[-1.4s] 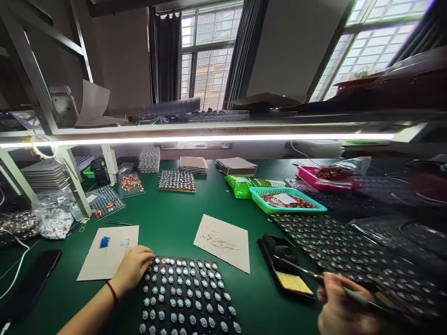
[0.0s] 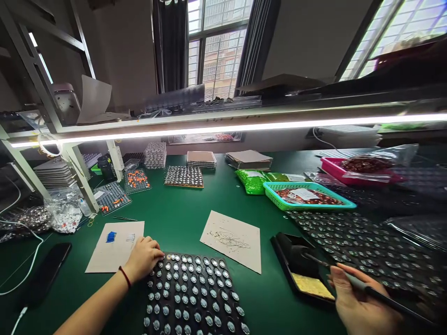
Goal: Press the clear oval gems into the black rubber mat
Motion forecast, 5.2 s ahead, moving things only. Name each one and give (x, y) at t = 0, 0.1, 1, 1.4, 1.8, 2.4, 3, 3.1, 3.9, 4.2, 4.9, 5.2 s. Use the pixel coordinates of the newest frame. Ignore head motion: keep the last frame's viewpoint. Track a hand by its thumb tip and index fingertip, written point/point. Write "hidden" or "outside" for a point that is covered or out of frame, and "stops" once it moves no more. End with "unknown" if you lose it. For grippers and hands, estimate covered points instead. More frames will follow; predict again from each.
soldering iron: (346, 277) (345, 276) (312, 258) stops
left hand: (162, 257)/(160, 253) (163, 257)/(160, 253) (173, 258)/(171, 253) (175, 258)/(173, 254) (175, 259)/(173, 256) (171, 267)/(167, 263) (158, 266)/(156, 262) (160, 267)/(158, 262) (161, 276)/(159, 271) (162, 275)/(158, 272) (162, 287)/(159, 284) (162, 289)/(160, 286)

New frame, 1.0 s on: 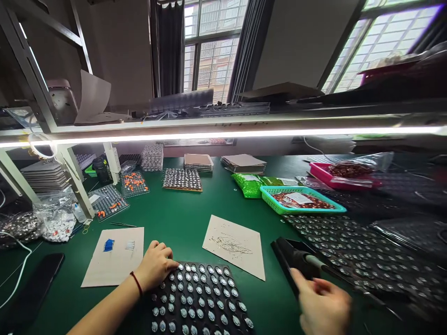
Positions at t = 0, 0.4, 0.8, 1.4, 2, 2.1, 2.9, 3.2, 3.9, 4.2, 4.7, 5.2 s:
left hand: (175, 266)/(173, 261) (177, 266)/(175, 262) (178, 268)/(175, 265) (174, 277)/(169, 273) (160, 276)/(158, 271) (162, 277)/(159, 272) (163, 287)/(161, 282) (164, 286)/(160, 282) (165, 300)/(162, 297) (165, 302)/(163, 299) (164, 316)/(167, 315) (155, 334)/(161, 331)

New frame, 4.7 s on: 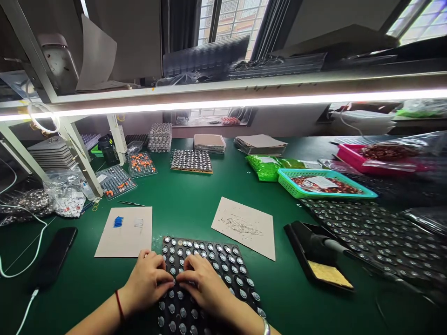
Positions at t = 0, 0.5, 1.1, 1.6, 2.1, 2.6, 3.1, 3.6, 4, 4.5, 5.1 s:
left hand: (171, 284)/(174, 283) (163, 298)/(168, 296) (161, 272)/(162, 268) (171, 307)/(175, 306) (174, 310)/(181, 311) (183, 310)/(185, 313) (193, 311)/(197, 314) (190, 309)/(194, 309) (196, 331)/(198, 334) outside outside
right hand: (182, 283)/(176, 283) (181, 298)/(178, 297) (192, 289)/(185, 289) (195, 313)/(185, 315) (197, 305)/(183, 308) (204, 301)/(198, 301) (206, 310)/(199, 310) (217, 322)/(207, 320) (214, 334)/(205, 333) outside outside

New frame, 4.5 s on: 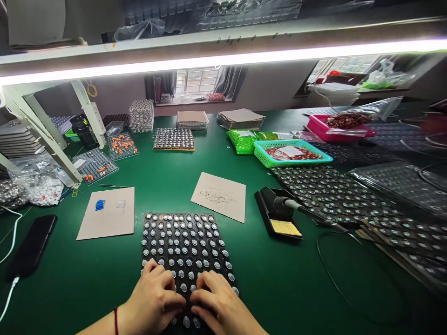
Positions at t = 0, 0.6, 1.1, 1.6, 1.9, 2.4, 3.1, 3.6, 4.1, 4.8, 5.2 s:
left hand: (183, 305)/(184, 308) (187, 305)/(185, 303) (191, 274)/(194, 279) (188, 268)/(191, 266) (187, 260)/(188, 266) (182, 248)/(186, 251) (185, 241)/(189, 243) (179, 227)/(183, 226) (178, 219)/(178, 218) (179, 218)/(175, 217) (169, 218)/(172, 217)
right hand: (199, 307)/(193, 307) (199, 289)/(192, 292) (206, 290)/(200, 290) (203, 266)/(197, 268) (198, 254)/(194, 253) (198, 245)/(193, 243) (195, 236)/(189, 234) (190, 227)/(189, 226) (203, 216)/(198, 216) (198, 222)/(198, 222) (204, 220)/(200, 219)

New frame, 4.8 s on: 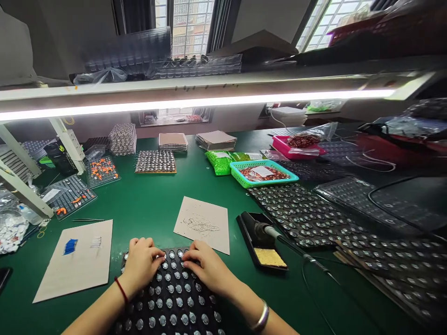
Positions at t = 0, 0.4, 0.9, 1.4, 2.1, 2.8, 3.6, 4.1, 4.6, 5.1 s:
left hand: (163, 258)/(159, 256) (152, 258)/(156, 257) (153, 276)/(157, 276) (149, 283)/(153, 284) (148, 258)/(152, 257) (143, 271)/(145, 267) (134, 293)/(133, 280) (133, 303)/(132, 287) (118, 301)/(118, 284) (119, 301)/(119, 285)
right hand: (184, 261)/(184, 261) (190, 258)/(186, 257) (190, 268)/(189, 266) (195, 270)/(191, 270) (201, 254)/(197, 254) (196, 258)/(196, 258) (202, 273)/(203, 273) (204, 281)/(206, 281) (211, 298)/(212, 297) (215, 317)/(216, 311)

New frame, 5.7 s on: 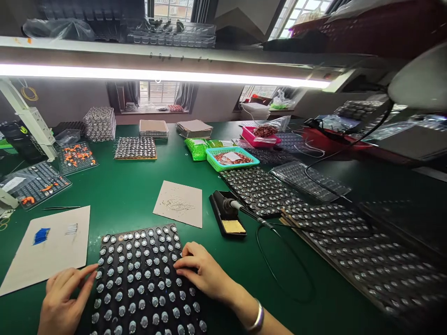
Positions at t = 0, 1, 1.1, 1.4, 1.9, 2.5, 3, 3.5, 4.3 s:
right hand: (178, 270)/(174, 269) (169, 285)/(166, 282) (168, 284)/(165, 282) (181, 290)/(176, 289) (194, 286)/(185, 286) (190, 295)/(183, 291) (191, 288)/(182, 286) (201, 310)/(195, 308) (205, 331)/(197, 330)

